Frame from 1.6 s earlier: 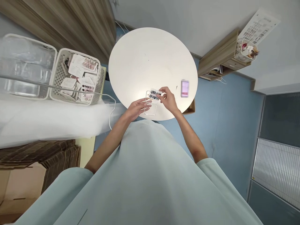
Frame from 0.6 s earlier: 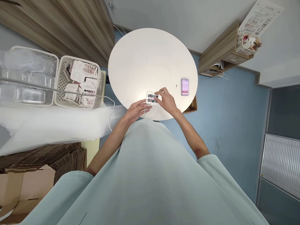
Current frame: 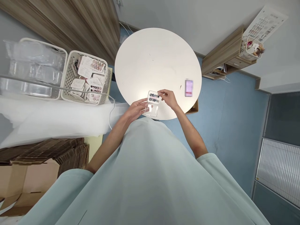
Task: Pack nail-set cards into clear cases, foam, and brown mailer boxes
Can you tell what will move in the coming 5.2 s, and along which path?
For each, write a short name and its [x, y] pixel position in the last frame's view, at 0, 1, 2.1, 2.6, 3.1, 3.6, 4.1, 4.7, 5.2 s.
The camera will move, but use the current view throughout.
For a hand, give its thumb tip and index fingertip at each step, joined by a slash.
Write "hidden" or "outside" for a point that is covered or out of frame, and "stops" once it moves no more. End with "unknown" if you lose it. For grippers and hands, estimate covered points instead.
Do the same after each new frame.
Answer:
nail-set card with dark nails: [154, 97] [152, 97] [147, 102] [136, 102] [137, 105] [136, 103] stops
clear plastic case: [152, 103] [152, 97] [147, 101] [136, 102] [137, 105] [136, 103] stops
left hand: [150, 103]/[149, 99] [147, 97]/[144, 97] [145, 94]/[143, 95] [131, 97]/[132, 99] [133, 101]/[133, 101] [129, 100]/[130, 97] [117, 116]/[116, 111] [94, 125]/[84, 121] [95, 119]/[87, 116]
right hand: [156, 92]/[157, 93] [159, 91]/[156, 95] [150, 99]/[150, 97] [137, 98]/[141, 98] [141, 102]/[141, 102] [145, 99]/[144, 98] [139, 101]/[139, 101] [116, 117]/[119, 114] [117, 125]/[122, 121]

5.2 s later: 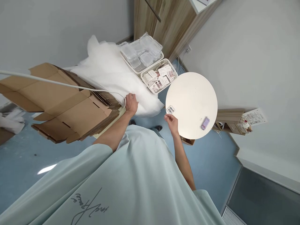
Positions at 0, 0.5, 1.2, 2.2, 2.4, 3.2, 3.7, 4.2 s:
white foam sheet: hidden [123, 80] [154, 91] [210, 100] [206, 100] [190, 104] [188, 105] [188, 106]
left hand: [142, 100]/[137, 94] [139, 98]/[142, 97] [171, 112]/[173, 113] [212, 109]/[206, 110] [209, 105]/[205, 104] [183, 117]/[181, 116] [181, 114]/[179, 112] [173, 112]/[173, 107]
right hand: [165, 115]/[164, 114] [156, 104]/[157, 103] [176, 97]/[176, 100] [224, 108]/[218, 107] [221, 110]/[213, 107] [192, 110]/[193, 111] [186, 120]/[187, 123] [188, 122]/[189, 124]

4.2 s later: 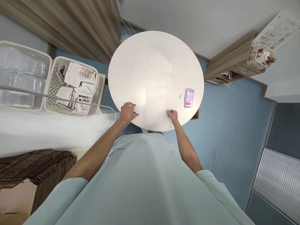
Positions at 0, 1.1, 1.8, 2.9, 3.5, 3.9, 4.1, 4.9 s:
white foam sheet: [156, 91] [161, 88] [159, 90] [152, 84] [152, 84] [153, 85] [154, 84] [149, 84]
left hand: [137, 114]/[136, 106] [154, 119]/[156, 111] [153, 117]/[154, 111] [148, 115]/[149, 118] [148, 114]/[148, 116] [156, 122]/[158, 115] [155, 127]/[157, 115] [154, 118]/[156, 112]
right hand: [167, 110]/[168, 113] [171, 118]/[171, 118] [158, 119]/[157, 121] [157, 116]/[158, 116] [157, 115]/[158, 116] [157, 115]/[158, 116] [157, 114]/[157, 115] [159, 117]/[155, 112]

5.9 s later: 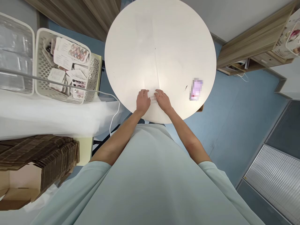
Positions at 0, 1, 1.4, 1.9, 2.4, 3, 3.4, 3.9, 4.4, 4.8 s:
white foam sheet: [149, 63] [156, 78] [156, 77] [156, 77] [155, 88] [155, 84] [155, 84] [151, 94] [151, 90] [151, 90]
left hand: [149, 99]/[149, 90] [151, 104]/[149, 101] [150, 99]/[148, 96] [151, 103]/[155, 92] [149, 113]/[151, 103] [149, 99]/[147, 100] [150, 98]/[154, 93] [150, 116]/[151, 107] [149, 103]/[146, 105] [149, 100]/[145, 93]
right hand: [157, 97]/[153, 93] [157, 104]/[157, 102] [158, 99]/[159, 96] [158, 100]/[155, 93] [154, 114]/[154, 106] [159, 100]/[158, 100] [157, 100]/[153, 96] [153, 116]/[151, 108] [153, 100]/[155, 103] [155, 98]/[158, 93]

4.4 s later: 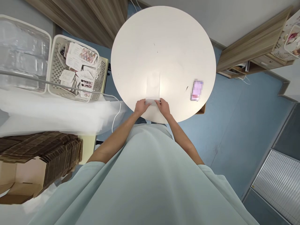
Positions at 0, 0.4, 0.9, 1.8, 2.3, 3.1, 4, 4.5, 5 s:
white foam sheet: [153, 91] [153, 90] [154, 97] [153, 98] [153, 101] [153, 101] [142, 103] [138, 102] [133, 101]
left hand: [151, 103]/[147, 105] [151, 100]/[147, 94] [150, 110]/[154, 103] [153, 102]/[148, 102] [150, 108]/[153, 100] [152, 103]/[148, 103] [138, 101]/[134, 99] [131, 99]/[133, 94] [133, 113]/[131, 108]
right hand: [155, 100]/[156, 103] [156, 99]/[160, 94] [154, 112]/[153, 103] [156, 102]/[158, 103] [152, 110]/[152, 101] [154, 100]/[156, 98] [143, 104]/[146, 105] [140, 102]/[143, 103] [151, 107]/[151, 107]

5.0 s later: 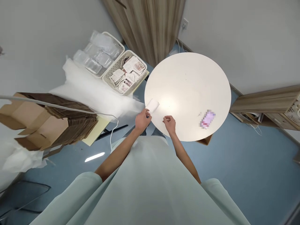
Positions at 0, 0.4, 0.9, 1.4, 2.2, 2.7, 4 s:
brown cardboard mailer box: [35, 125] [35, 125] [35, 125] [33, 126] [31, 123] outside [178, 107]
left hand: [149, 116]/[149, 112] [147, 116]/[148, 109] [93, 124]/[94, 117] [69, 132]/[71, 125] [63, 131]/[73, 124] outside [170, 122]/[178, 122]
right hand: [165, 117]/[165, 118] [161, 119]/[162, 119] [129, 126]/[133, 123] [76, 132]/[80, 128] [85, 132]/[83, 123] [65, 134]/[67, 129] [189, 121]/[187, 124]

